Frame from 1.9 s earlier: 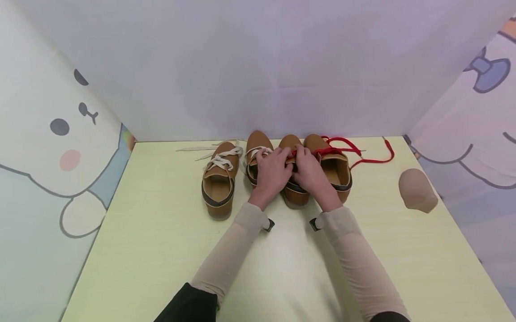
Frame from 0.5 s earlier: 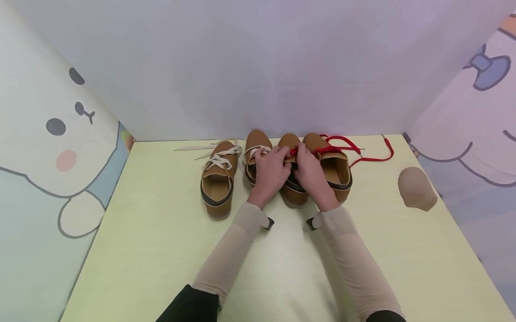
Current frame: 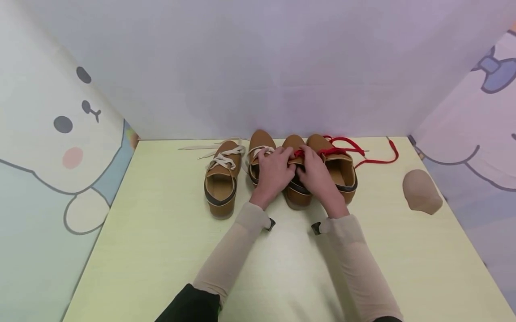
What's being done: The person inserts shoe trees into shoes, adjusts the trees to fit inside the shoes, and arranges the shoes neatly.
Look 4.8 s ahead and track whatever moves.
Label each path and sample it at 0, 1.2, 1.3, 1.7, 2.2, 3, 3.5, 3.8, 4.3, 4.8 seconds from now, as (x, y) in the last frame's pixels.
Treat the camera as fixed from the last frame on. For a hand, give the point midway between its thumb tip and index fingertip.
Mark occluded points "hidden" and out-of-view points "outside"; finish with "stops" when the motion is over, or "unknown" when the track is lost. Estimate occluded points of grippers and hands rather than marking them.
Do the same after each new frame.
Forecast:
left hand: (293, 162) (301, 162) (301, 161) (305, 157) (324, 160) (332, 160) stops
right hand: (300, 157) (337, 157) (342, 157) (364, 158) (385, 164) (423, 183) (428, 191) (427, 194) (424, 194) (422, 195)

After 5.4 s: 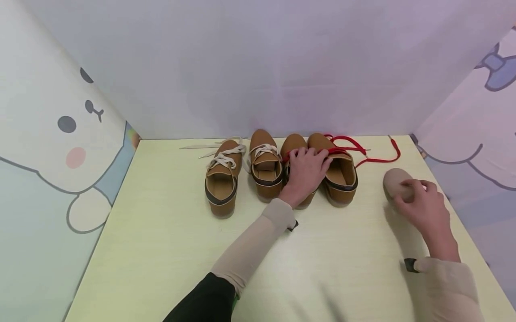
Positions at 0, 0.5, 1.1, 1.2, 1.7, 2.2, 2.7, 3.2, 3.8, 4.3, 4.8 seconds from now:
beige shoe tree: (399, 185) (390, 180) (384, 177) (381, 176) (365, 177) (354, 178) (344, 176) (341, 173) (338, 170) stops
right hand: (407, 191) (398, 188) (392, 187) (389, 186) (372, 186) (362, 190) (350, 184) (349, 174) (347, 171) (344, 168) (342, 166)

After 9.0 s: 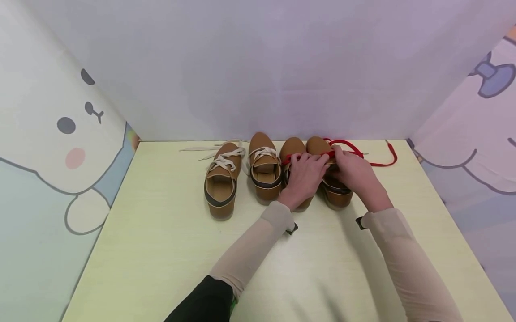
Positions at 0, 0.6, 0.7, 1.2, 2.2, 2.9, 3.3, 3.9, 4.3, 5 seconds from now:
right hand: (334, 163) (336, 162) (339, 161) (344, 162) (347, 164) (348, 160) (346, 164) stops

